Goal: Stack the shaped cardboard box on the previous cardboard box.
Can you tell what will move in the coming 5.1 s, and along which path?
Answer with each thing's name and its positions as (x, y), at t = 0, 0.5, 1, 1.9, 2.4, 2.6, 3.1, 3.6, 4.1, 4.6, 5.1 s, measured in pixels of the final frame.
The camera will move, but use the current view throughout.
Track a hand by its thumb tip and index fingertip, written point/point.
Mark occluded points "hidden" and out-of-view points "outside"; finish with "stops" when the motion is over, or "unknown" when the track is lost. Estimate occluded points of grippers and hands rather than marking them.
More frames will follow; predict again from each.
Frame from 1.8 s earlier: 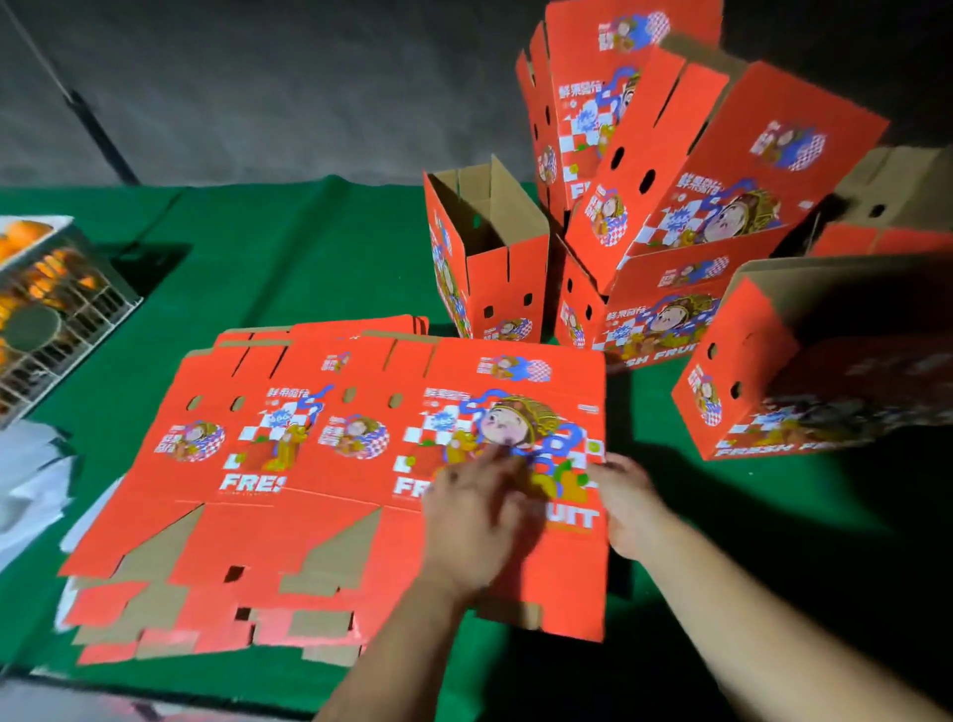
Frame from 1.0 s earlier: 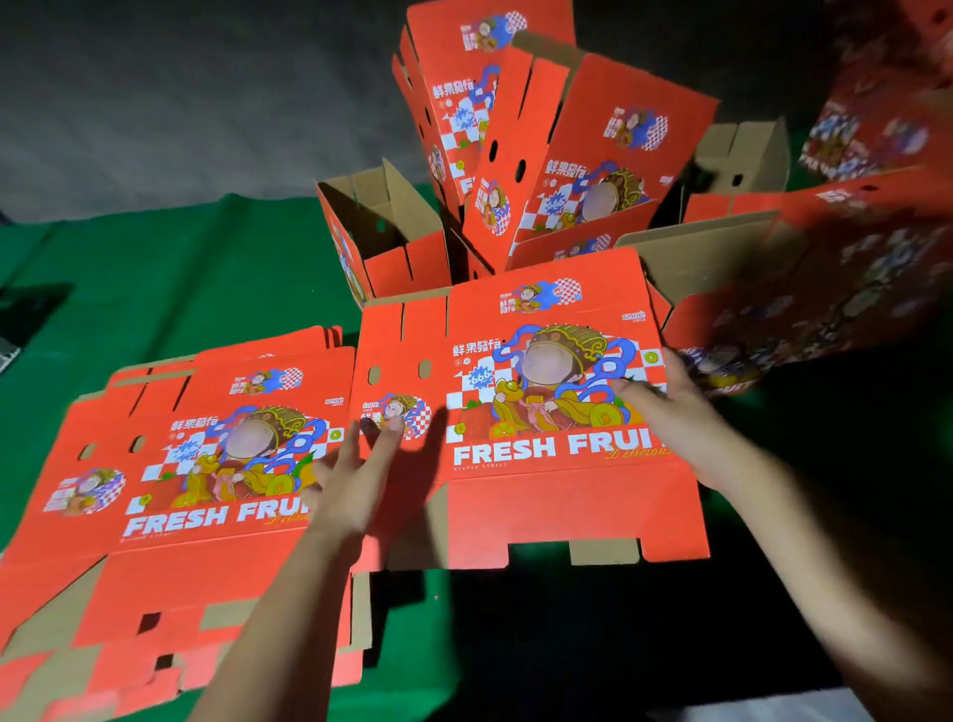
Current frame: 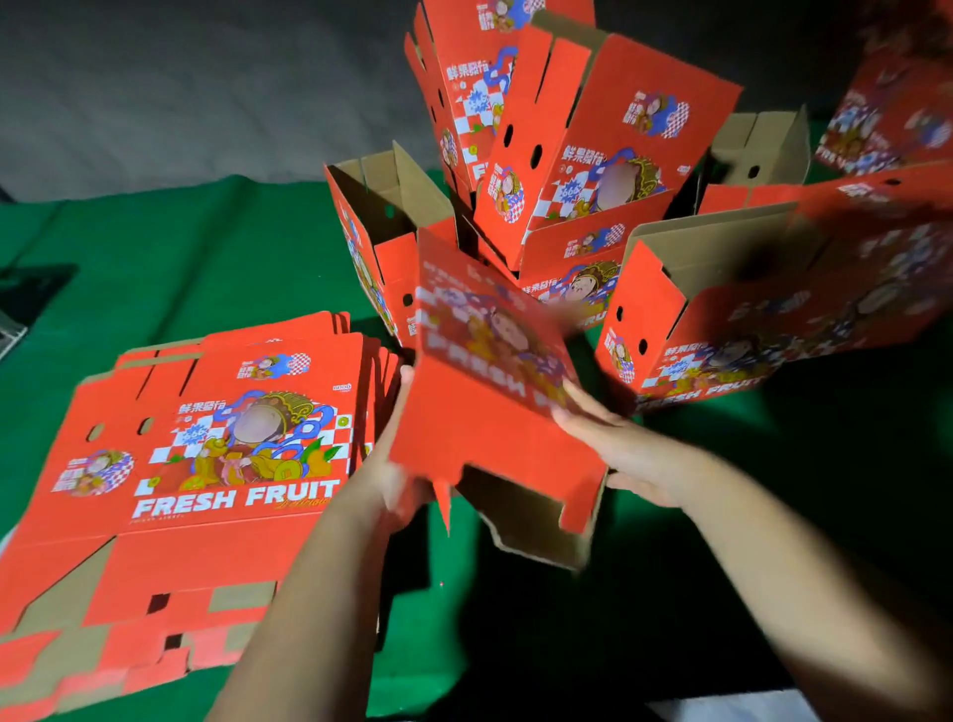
red Fresh Fruit cardboard box: (491, 395) (506, 406) (534, 378) (500, 340) (529, 352) (513, 359) (514, 364) (511, 380) (516, 383) (513, 373) (493, 377)
left hand: (409, 432)/(452, 442) (434, 429)/(429, 418) (454, 382)/(474, 342) (426, 337)/(374, 302) (406, 319)/(378, 304) (389, 297)/(388, 290) (420, 372)/(430, 376) (418, 409)/(424, 408) (421, 365)/(353, 321) (425, 360)/(346, 302) (414, 399)/(428, 331)
right hand: (551, 408)/(558, 383) (583, 427)/(606, 340) (630, 222)/(648, 222) (608, 342)/(552, 309) (645, 358)/(615, 349) (657, 306)/(657, 285) (613, 345)/(601, 339) (623, 354)/(606, 358) (623, 344)/(626, 364) (585, 350)/(620, 329) (492, 350)/(509, 273)

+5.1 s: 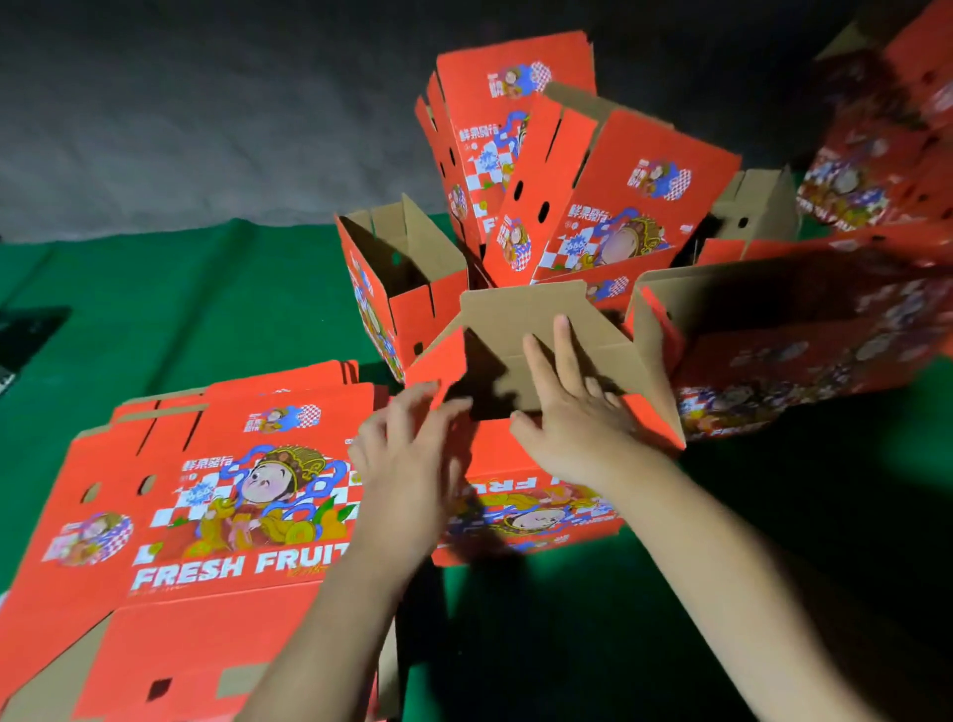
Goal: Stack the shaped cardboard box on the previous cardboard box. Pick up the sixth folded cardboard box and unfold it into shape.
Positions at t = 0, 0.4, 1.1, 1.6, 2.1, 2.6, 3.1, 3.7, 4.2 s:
red Fresh Fruit cardboard box: (521, 439) (523, 431) (532, 426) (542, 460) (557, 415) (562, 365) (790, 126) (862, 230) (857, 226)
left hand: (442, 463)/(456, 394) (487, 391)/(467, 337) (495, 374)/(433, 314) (506, 419)/(454, 364) (459, 424)/(442, 372) (498, 463)/(459, 395) (644, 295)/(588, 209) (665, 340)/(673, 332) (317, 504)/(284, 494)
right hand: (518, 410)/(533, 333) (575, 405)/(640, 335) (608, 418)/(613, 380) (550, 427)/(610, 350) (655, 349)/(635, 360) (664, 446)/(663, 397) (839, 233)/(930, 191) (744, 330)/(747, 310) (446, 483)/(445, 451)

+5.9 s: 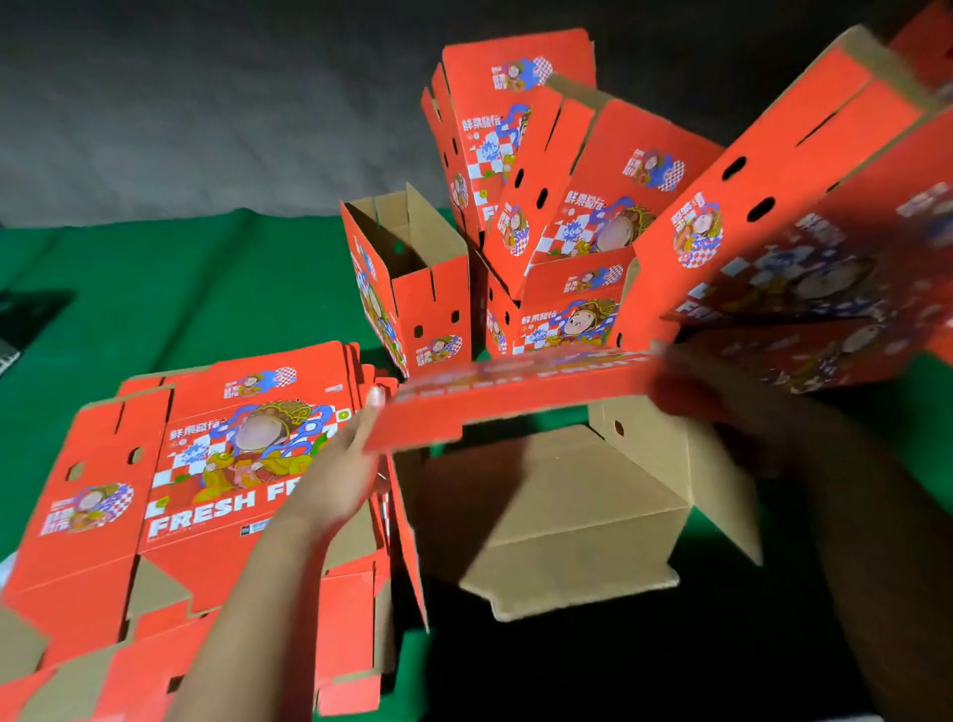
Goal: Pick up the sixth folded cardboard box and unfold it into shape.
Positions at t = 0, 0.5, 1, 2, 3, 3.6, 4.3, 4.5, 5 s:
red Fresh Fruit cardboard box: (551, 462) (561, 419) (561, 407) (560, 354) (544, 367) (535, 386) (521, 385) (513, 385) (520, 398)
left hand: (376, 393)/(411, 407) (497, 464)/(447, 362) (583, 463)/(546, 370) (549, 406)/(487, 349) (442, 348)/(455, 357) (460, 377)/(419, 356) (451, 388)/(445, 360) (478, 345)/(475, 324) (453, 302)/(446, 338)

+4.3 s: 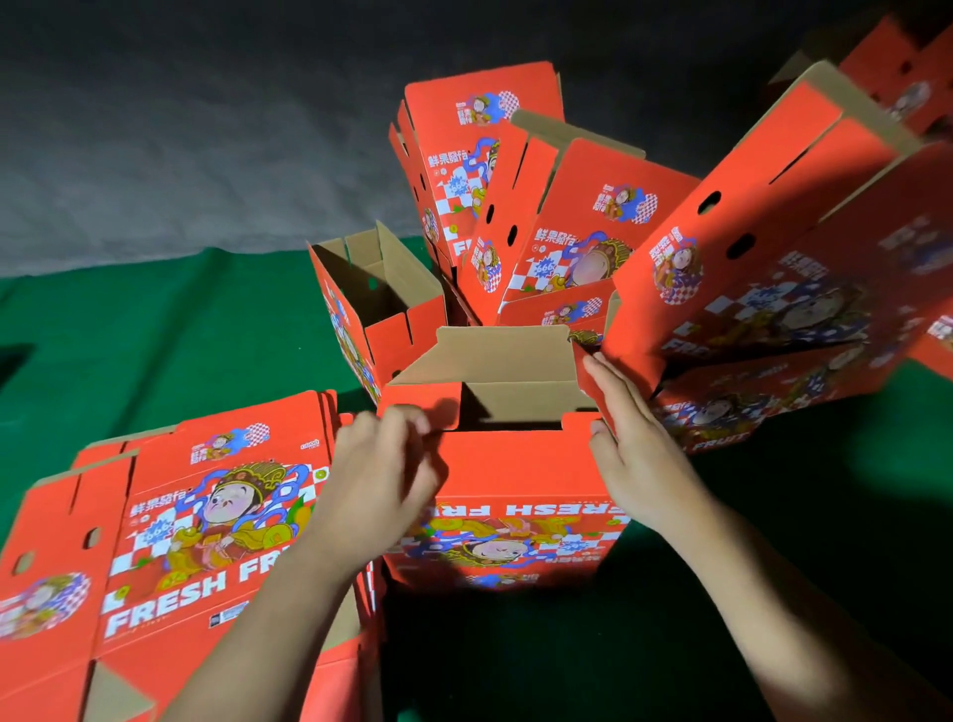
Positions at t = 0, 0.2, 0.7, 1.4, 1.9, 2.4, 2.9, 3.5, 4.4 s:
red Fresh Fruit cardboard box: (503, 469) (496, 465) (503, 482) (507, 500) (501, 418) (562, 428) (571, 395) (588, 378) (577, 395)
red Fresh Fruit cardboard box: (164, 566) (164, 566) (164, 566) (164, 566) (164, 566) (164, 566) (164, 566) (164, 566) (269, 568)
left hand: (431, 457)/(422, 426) (457, 406)/(453, 379) (428, 362)/(423, 397) (387, 405)/(423, 423) (429, 507)/(406, 456) (505, 489)/(488, 443) (524, 465)/(482, 413) (549, 435)/(489, 376) (419, 603)/(409, 560)
right hand: (601, 423)/(589, 356) (597, 429)/(588, 360) (606, 364)/(603, 380) (607, 375)/(602, 384) (616, 486)/(600, 427) (573, 493)/(639, 432) (594, 455)/(630, 413) (659, 412)/(669, 397) (400, 557)/(417, 545)

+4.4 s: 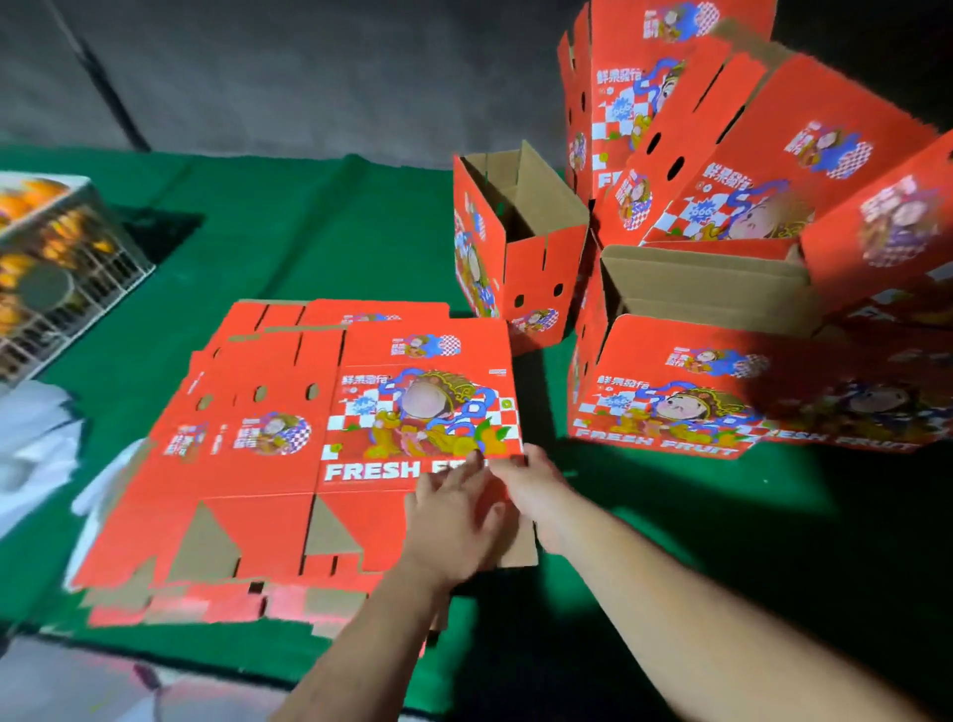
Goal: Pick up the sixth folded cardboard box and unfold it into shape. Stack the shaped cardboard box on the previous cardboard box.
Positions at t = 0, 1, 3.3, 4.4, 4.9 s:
red Fresh Fruit cardboard box: (365, 444) (439, 432) (570, 437) (670, 469) (654, 469)
left hand: (500, 504)/(494, 467) (289, 450)/(309, 501) (495, 430)/(445, 343) (579, 464)/(581, 388) (566, 404)/(515, 327)
right hand: (490, 460)/(504, 456) (595, 433)/(614, 403) (755, 361)/(763, 301) (922, 487)/(855, 487) (804, 470)/(873, 377)

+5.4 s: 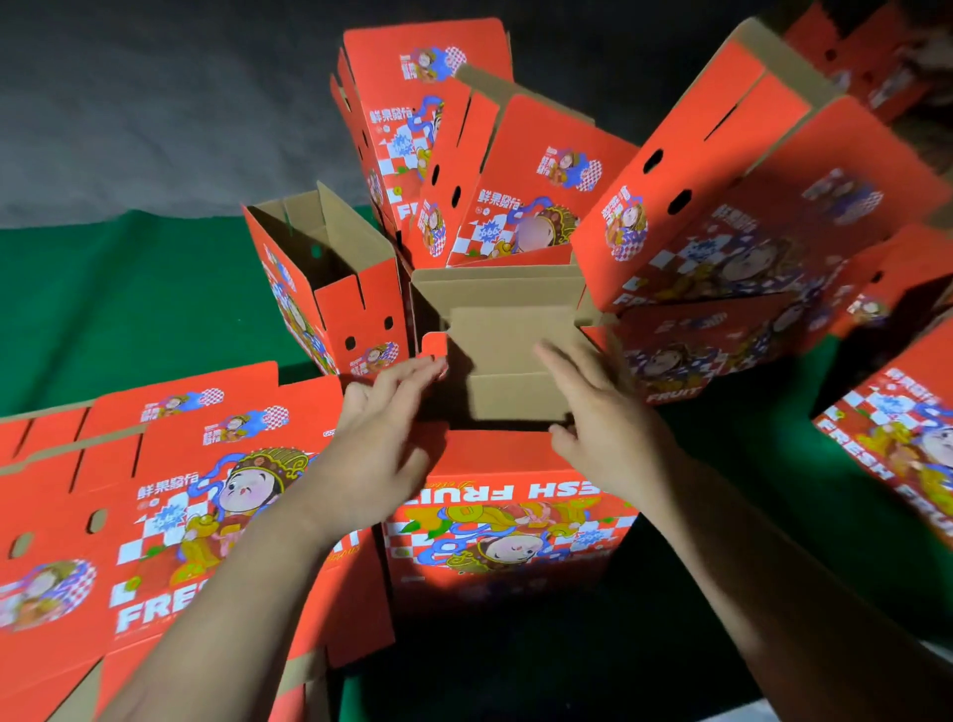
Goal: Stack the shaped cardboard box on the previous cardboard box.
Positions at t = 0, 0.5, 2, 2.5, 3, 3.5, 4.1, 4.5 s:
red Fresh Fruit cardboard box: (509, 469) (503, 473) hidden hidden (441, 121) (534, 179) (528, 195) (519, 207)
left hand: (419, 441)/(444, 362) (446, 401)/(421, 320) unknown
right hand: (557, 425)/(543, 346) (607, 412)/(650, 340) unknown

